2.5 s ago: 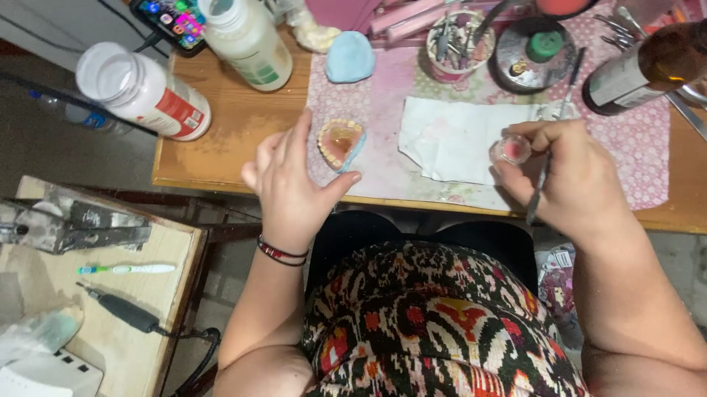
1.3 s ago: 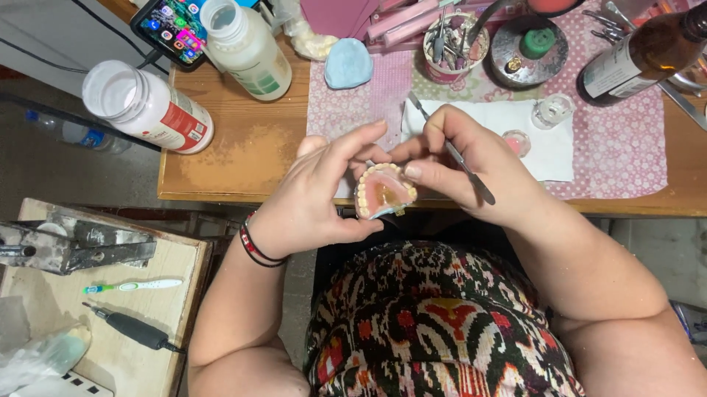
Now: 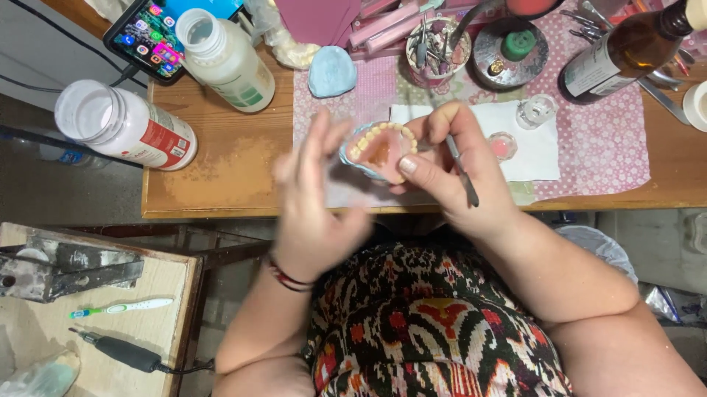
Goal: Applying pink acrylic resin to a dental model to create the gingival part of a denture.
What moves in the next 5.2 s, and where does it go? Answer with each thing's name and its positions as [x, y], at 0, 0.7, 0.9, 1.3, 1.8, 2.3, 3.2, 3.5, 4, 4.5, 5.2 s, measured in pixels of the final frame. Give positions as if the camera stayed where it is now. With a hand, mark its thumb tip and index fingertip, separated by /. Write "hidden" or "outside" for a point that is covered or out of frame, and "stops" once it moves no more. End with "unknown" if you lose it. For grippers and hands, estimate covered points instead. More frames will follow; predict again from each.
denture on blue dental model: [379, 152] [398, 172] [398, 169] [441, 160] [468, 151] [459, 144] [476, 150] stops
double-ended metal spatula: [453, 151] [461, 171] [511, 161] [636, 163] [604, 164] [622, 146] [638, 166] [635, 168] [638, 168] [647, 170] [637, 174]
left hand: [353, 188]/[322, 117] [410, 200]/[380, 126] [413, 198]/[381, 119] [447, 192]/[428, 113] [474, 181]/[462, 108] [464, 174]/[451, 100] [472, 187]/[471, 100] stops
right hand: [406, 162]/[435, 144] [423, 186]/[450, 178] [532, 160]/[517, 125] [605, 154]/[607, 148] [584, 154]/[564, 155] [637, 131]/[612, 136] [640, 159]/[621, 156] [632, 163]/[615, 156] [636, 163]/[618, 156] [650, 165]/[634, 155] [633, 169]/[616, 162]

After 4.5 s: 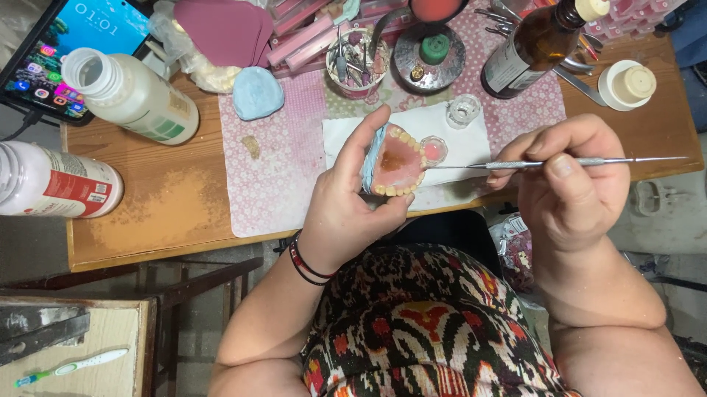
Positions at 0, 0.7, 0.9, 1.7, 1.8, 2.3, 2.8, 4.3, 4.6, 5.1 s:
denture on blue dental model: [394, 161] [394, 162] [395, 163] [398, 164] [402, 165] [387, 156] [394, 129] [411, 152] [410, 151] [406, 149]
double-ended metal spatula: [552, 163] [544, 168] [545, 170] [517, 151] [516, 151] [524, 133] [618, 87] [519, 184] [520, 184] [534, 180]
left hand: [399, 198]/[385, 112] [398, 199]/[384, 113] [397, 200]/[386, 114] [405, 193]/[384, 121] [410, 194]/[390, 123] [403, 183]/[369, 114] [403, 162]/[377, 84] [424, 187]/[383, 104] [424, 186]/[382, 101] [419, 183]/[377, 98]
right hand: [553, 160]/[540, 149] [539, 165]/[526, 158] [539, 166]/[527, 159] [499, 141]/[488, 145] [493, 141]/[481, 149] [522, 117]/[504, 129] [634, 63]/[595, 77] [546, 191]/[532, 178] [540, 191]/[530, 178] [546, 185]/[534, 173]

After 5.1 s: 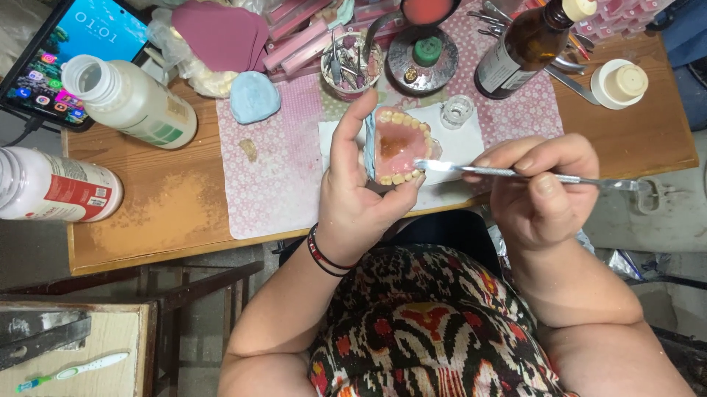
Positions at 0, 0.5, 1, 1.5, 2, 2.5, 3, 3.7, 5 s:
denture on blue dental model: [399, 147] [397, 146] [384, 150] [381, 145] [393, 157] [392, 154] [390, 155] [391, 157] [370, 149]
double-ended metal spatula: [525, 174] [537, 171] [517, 144] [522, 130] [512, 174] [497, 193] [498, 214] [523, 202] [536, 161]
left hand: [412, 179]/[369, 97] [411, 178]/[369, 96] [398, 175]/[359, 108] [399, 170]/[357, 105] [410, 185]/[362, 113] [405, 187]/[360, 109] [402, 186]/[361, 110] [407, 187]/[365, 112] [387, 176]/[344, 104]
right hand: [536, 179]/[525, 168] [546, 172]/[534, 163] [498, 134]/[486, 137] [518, 116]/[502, 127] [521, 175]/[500, 167] [503, 200]/[487, 188] [498, 218]/[481, 208] [520, 205]/[502, 194] [535, 165]/[509, 156]

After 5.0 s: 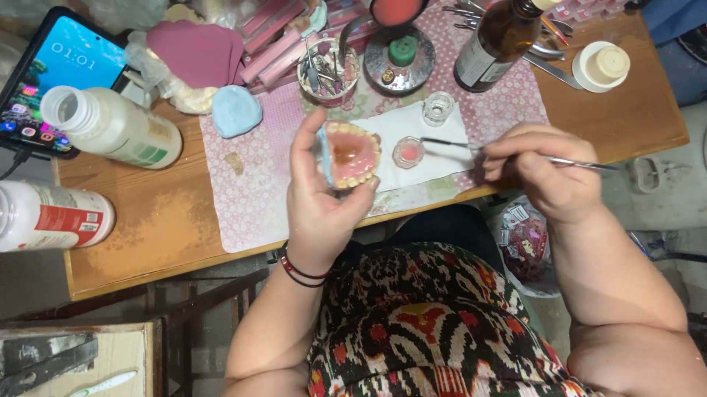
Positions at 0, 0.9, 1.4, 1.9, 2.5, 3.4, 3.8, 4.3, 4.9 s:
denture on blue dental model: [349, 156] [359, 143] [346, 152] [329, 186] [329, 177] [331, 190] [333, 199] stops
double-ended metal spatula: [517, 153] [521, 148] [489, 134] [495, 138] stops
left hand: [368, 180]/[319, 113] [378, 168]/[332, 101] [361, 180]/[314, 113] [359, 213]/[290, 159] [210, 162]/[217, 147] [303, 186]/[314, 189] [315, 182]/[323, 183] [312, 182]/[316, 181] [321, 180]/[309, 180]
right hand: [516, 158]/[491, 150] [572, 251]/[500, 146] [505, 133]/[492, 132] [342, 235]/[345, 139] [336, 215]/[336, 138] [337, 224]/[326, 154] [334, 226]/[321, 159] stops

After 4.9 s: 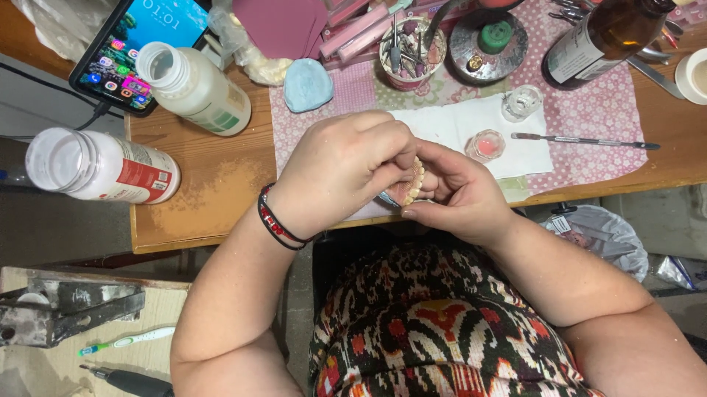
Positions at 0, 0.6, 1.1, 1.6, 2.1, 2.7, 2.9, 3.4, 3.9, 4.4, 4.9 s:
left hand: [406, 166]/[397, 164] [400, 166]/[390, 112] [406, 170]/[401, 121] [391, 153]/[376, 101] [424, 208]/[379, 135] [437, 215]/[396, 125] [441, 206]/[396, 121] [427, 204]/[392, 124] [429, 202]/[395, 124] [429, 207]/[403, 125] [422, 213]/[411, 129]
right hand: [406, 214]/[400, 144] [407, 212]/[410, 134] [409, 210]/[410, 132] [408, 213]/[413, 130] [412, 215]/[425, 150] [447, 185]/[451, 153] [442, 192]/[448, 156] [465, 172]/[464, 149] [471, 174]/[462, 168] [467, 190]/[473, 173] [434, 200]/[436, 191]

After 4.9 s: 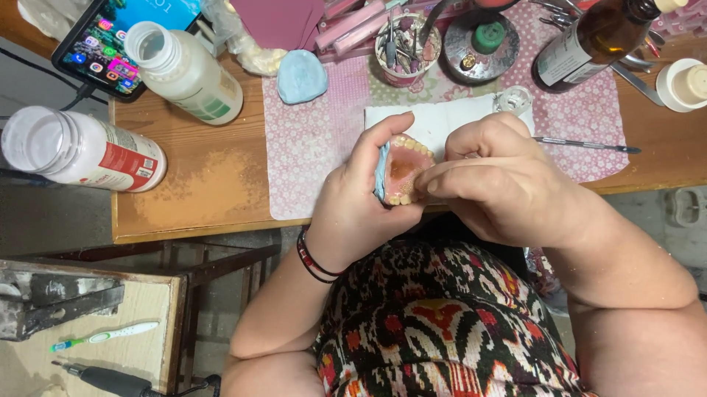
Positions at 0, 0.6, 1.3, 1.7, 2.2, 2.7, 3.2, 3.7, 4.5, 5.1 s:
left hand: [415, 206]/[407, 122] [421, 204]/[406, 124] [417, 203]/[413, 124] [426, 203]/[412, 127] [424, 206]/[415, 125] [429, 200]/[418, 130] [413, 206]/[416, 127] [429, 207]/[419, 129] [415, 206]/[418, 123] [432, 212]/[427, 130]
right hand: [428, 193]/[430, 183] [434, 202]/[429, 190] [423, 188]/[410, 187] [422, 189]/[409, 186] [458, 181]/[436, 177] [439, 172]/[432, 180] [486, 137]/[455, 147] [451, 179]/[453, 167] [480, 147]/[485, 131] [462, 201]/[446, 198]

